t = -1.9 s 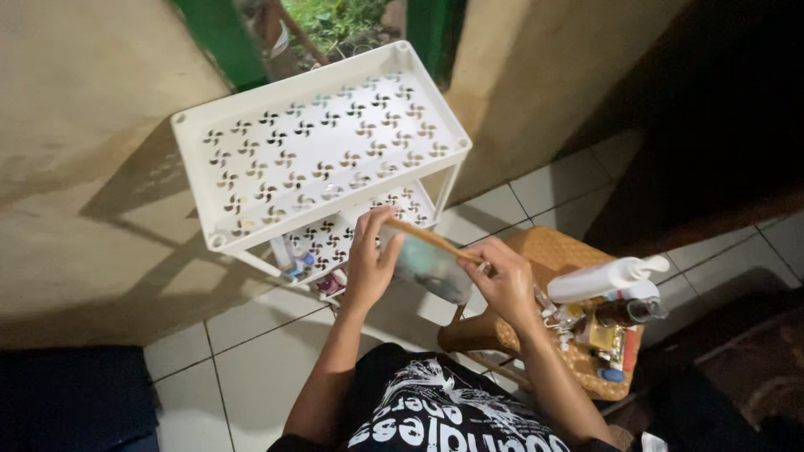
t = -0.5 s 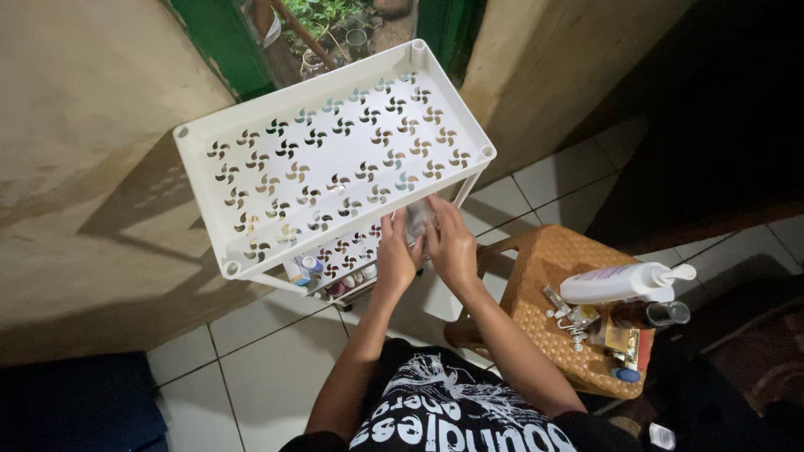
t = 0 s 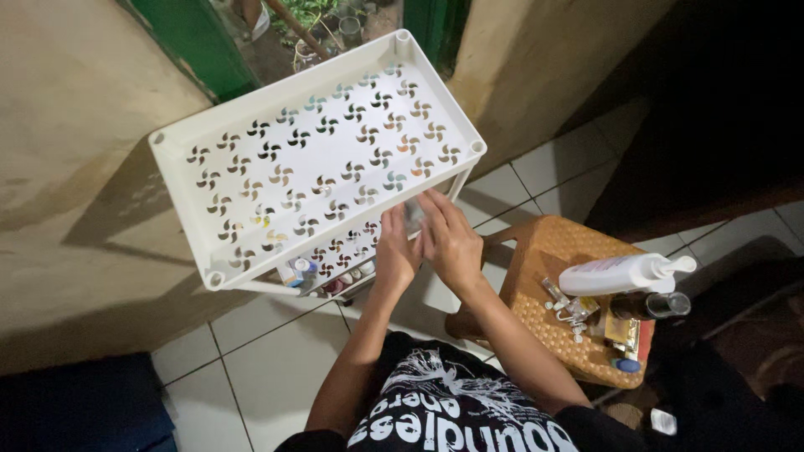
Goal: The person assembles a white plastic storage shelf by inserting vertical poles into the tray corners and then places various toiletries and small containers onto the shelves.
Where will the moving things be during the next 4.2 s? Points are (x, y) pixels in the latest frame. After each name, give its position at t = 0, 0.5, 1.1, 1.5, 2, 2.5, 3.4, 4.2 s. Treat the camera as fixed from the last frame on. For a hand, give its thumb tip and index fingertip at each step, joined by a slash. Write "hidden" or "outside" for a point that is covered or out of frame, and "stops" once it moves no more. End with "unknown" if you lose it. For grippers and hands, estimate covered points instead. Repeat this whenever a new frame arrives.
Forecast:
translucent pouch with orange zipper: (415, 216) (406, 199) stops
dark spray bottle with clear cap: (647, 305) (647, 305) (646, 299) (601, 322) (573, 311) (521, 295) (364, 288) (364, 271)
square amber perfume bottle: (619, 328) (619, 328) (619, 328) (619, 328) (630, 310) (603, 312) (368, 229) hidden
left hand: (423, 229)/(400, 194) (501, 292)/(498, 282) (616, 320)/(621, 305) (621, 344)/(624, 304) (600, 337)/(595, 301) (539, 316)/(532, 288) (374, 304)/(351, 278) (374, 286)/(351, 262)
right hand: (425, 221)/(419, 192) (541, 279)/(546, 262) (646, 304)/(696, 294) (625, 334)/(655, 312) (627, 329)/(668, 318) (624, 338)/(649, 314) (369, 235)/(372, 207) (366, 241)/(360, 230)

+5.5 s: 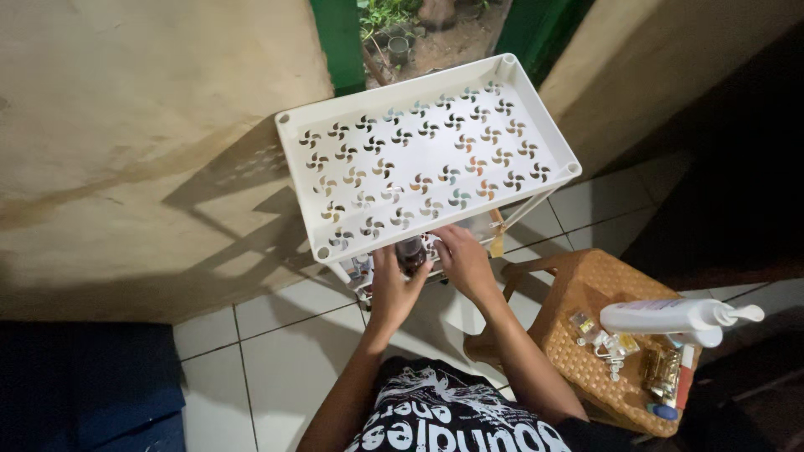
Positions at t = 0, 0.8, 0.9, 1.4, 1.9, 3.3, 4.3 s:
dark spray bottle with clear cap: (411, 252) (413, 239) (414, 237) hidden hidden (472, 191) (472, 191)
small clear glass bottle: (580, 323) (580, 323) (580, 323) (580, 323) (580, 323) (560, 315) (415, 295)
small yellow glass bottle: (626, 343) (626, 343) (626, 343) (626, 343) (626, 343) (678, 335) (443, 256)
left hand: (431, 263)/(400, 233) (425, 235)/(404, 217) (428, 232)/(407, 214) (439, 212)/(420, 194) (430, 219)/(419, 206) (578, 330)/(569, 320) (428, 298)/(414, 282)
right hand: (438, 245)/(433, 232) (436, 213)/(436, 199) (438, 216)/(437, 202) (456, 243)/(454, 217) (464, 258)/(459, 234) (603, 347)/(624, 334) (431, 275)/(441, 260)

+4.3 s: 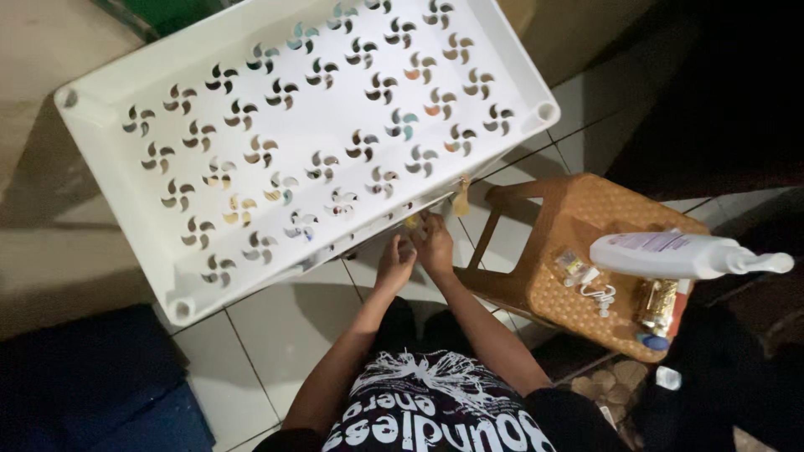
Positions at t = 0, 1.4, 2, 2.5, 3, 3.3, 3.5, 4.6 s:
gold lipstick tube: (665, 305) (665, 305) (665, 305) (656, 301) (637, 302) (639, 306) (646, 303) (474, 280)
gold lipstick tube: (656, 303) (656, 303) (656, 303) (657, 295) (647, 295) (650, 294) (662, 296) (450, 285)
gold lipstick tube: (648, 301) (648, 301) (648, 301) (651, 290) (640, 285) (643, 284) (656, 290) (438, 282)
red lip tint with white cap: (680, 305) (680, 305) (680, 305) (685, 299) (667, 296) (669, 302) (682, 304) (497, 285)
left hand: (414, 250)/(399, 234) (486, 255)/(493, 248) (631, 304)/(629, 272) (634, 301)/(632, 276) (626, 293)/(625, 271) (627, 295)/(624, 267) (641, 300)/(636, 274) (460, 294)/(445, 256)
right hand: (411, 232)/(422, 213) (526, 270)/(528, 254) (658, 332)/(684, 314) (661, 310)/(696, 307) (643, 304)/(669, 302) (649, 305)/(670, 307) (663, 306)/(671, 309) (472, 292)/(480, 273)

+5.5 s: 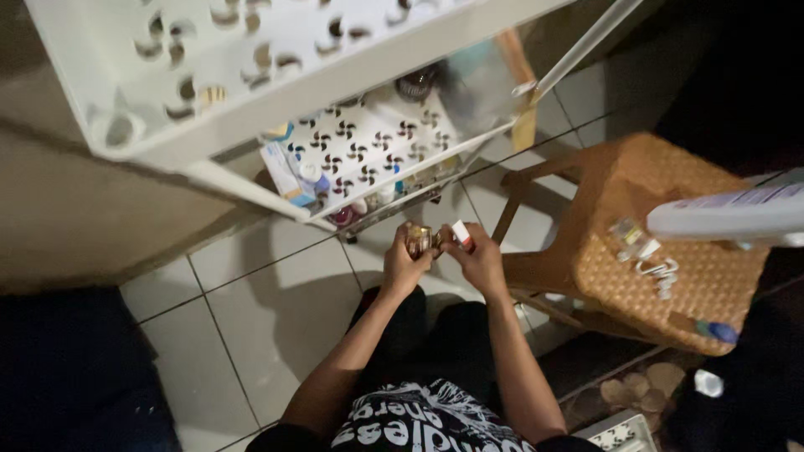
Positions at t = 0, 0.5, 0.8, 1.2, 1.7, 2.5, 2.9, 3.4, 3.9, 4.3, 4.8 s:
gold lipstick tube: (442, 240) (433, 244) (425, 256) (368, 170) (337, 97) (331, 111) (293, 109) stops
gold lipstick tube: (423, 240) (400, 248) (395, 247) (381, 211) (372, 196) (372, 200) (364, 194) (363, 190) (360, 179) (402, 123) (381, 100)
gold lipstick tube: (415, 240) (388, 252) (377, 250) (366, 212) (357, 195) (358, 199) (351, 193) (350, 188) (341, 180) (346, 169) (362, 158)
red lip tint with white cap: (464, 236) (478, 235) (490, 233) (443, 129) (389, 70) (387, 70) (393, 67) (405, 77) (436, 175) (438, 125) (436, 108)
left hand: (433, 250)/(414, 223) (417, 260)/(405, 245) (416, 258)/(407, 232) (404, 217)/(392, 192) (392, 199)/(387, 180) (390, 205)/(385, 181) (385, 201)/(379, 178) (383, 197)/(380, 177) (375, 188)/(370, 156) (380, 171)/(367, 138) (388, 163)/(365, 113)
right hand: (445, 245)/(452, 229) (449, 246)/(459, 225) (453, 239)/(462, 205) (409, 139)/(424, 95) (404, 85)/(381, 42) (396, 81)/(391, 43) (387, 106)/(386, 76) (402, 104)/(414, 79) (404, 195)/(411, 163) (407, 151)/(427, 124) (403, 127)/(406, 94)

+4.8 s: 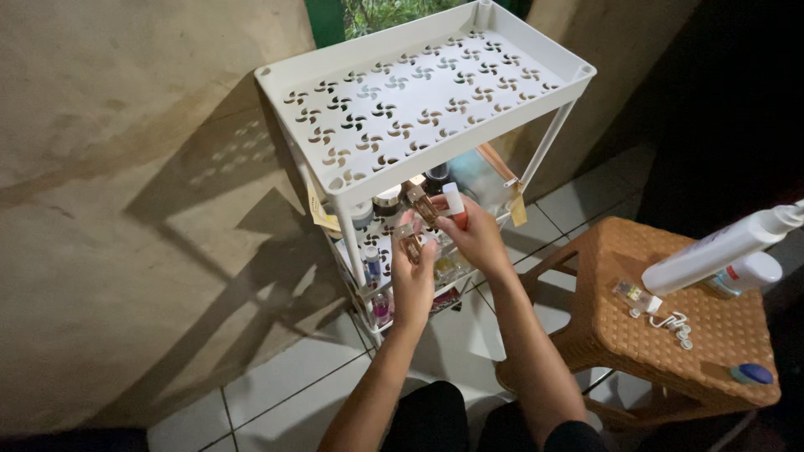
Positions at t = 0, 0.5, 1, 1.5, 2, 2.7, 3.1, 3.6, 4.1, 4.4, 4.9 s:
gold lipstick tube: (411, 245) (421, 229) (418, 229) (416, 229) (418, 231) (406, 213) (405, 207) (403, 206) (394, 208) stops
red lip tint with white cap: (456, 206) (437, 205) (431, 210) (430, 208) (446, 215) (468, 196) (464, 202) (456, 204) (421, 215) (390, 211) (387, 202)
left hand: (431, 244)/(409, 216) (441, 238)/(410, 208) (438, 235)/(416, 204) (437, 236)/(419, 202) (435, 235)/(417, 205) (412, 219)/(398, 202) (408, 213)/(395, 201) (410, 215)/(387, 198) (415, 261)/(400, 232) (403, 256)/(383, 219) (399, 240)/(377, 206)
right hand: (436, 222)/(435, 201) (434, 221)/(445, 209) (434, 215)/(445, 209) (440, 212)/(445, 207) (422, 232)/(421, 207) (449, 209)/(449, 185) (450, 211)/(444, 195) (440, 214)/(443, 195) (416, 225)/(423, 184) (392, 214)/(386, 186) (391, 200)/(387, 180)

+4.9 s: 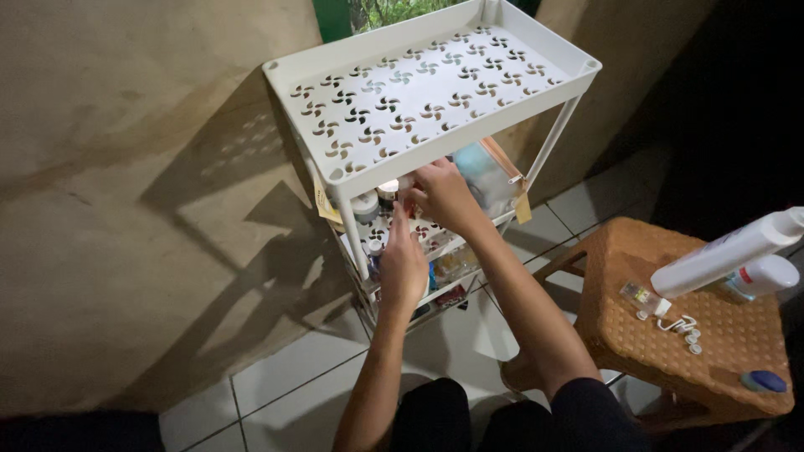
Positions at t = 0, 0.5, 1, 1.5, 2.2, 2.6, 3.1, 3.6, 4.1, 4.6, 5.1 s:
white-capped bottle with red label: (764, 276) (764, 276) (764, 276) (764, 276) (788, 313) (762, 320) (680, 302) (467, 295) (421, 339) (406, 356) (450, 314)
small blue and white box: (739, 289) (739, 289) (739, 289) (739, 289) (779, 279) (745, 279) (803, 286) (527, 253) (413, 293) (393, 320) (449, 274)
left hand: (416, 235)/(395, 200) (422, 241)/(404, 206) (577, 320)/(586, 312) (733, 327)/(740, 287) (744, 344)/(743, 291) (727, 353)/(717, 308) (660, 338)/(651, 287) (483, 314)/(443, 282) (440, 365)/(410, 317) (425, 383)/(400, 335) (461, 346)/(442, 297)
right hand: (409, 193)/(406, 173) (420, 199)/(420, 162) (613, 328)/(612, 306) (704, 303)/(750, 286) (757, 309)/(750, 290) (692, 301)/(718, 275) (763, 311)/(769, 281) (519, 273)/(527, 244) (422, 307)/(398, 283) (372, 302)/(370, 281) (447, 236)/(447, 229)

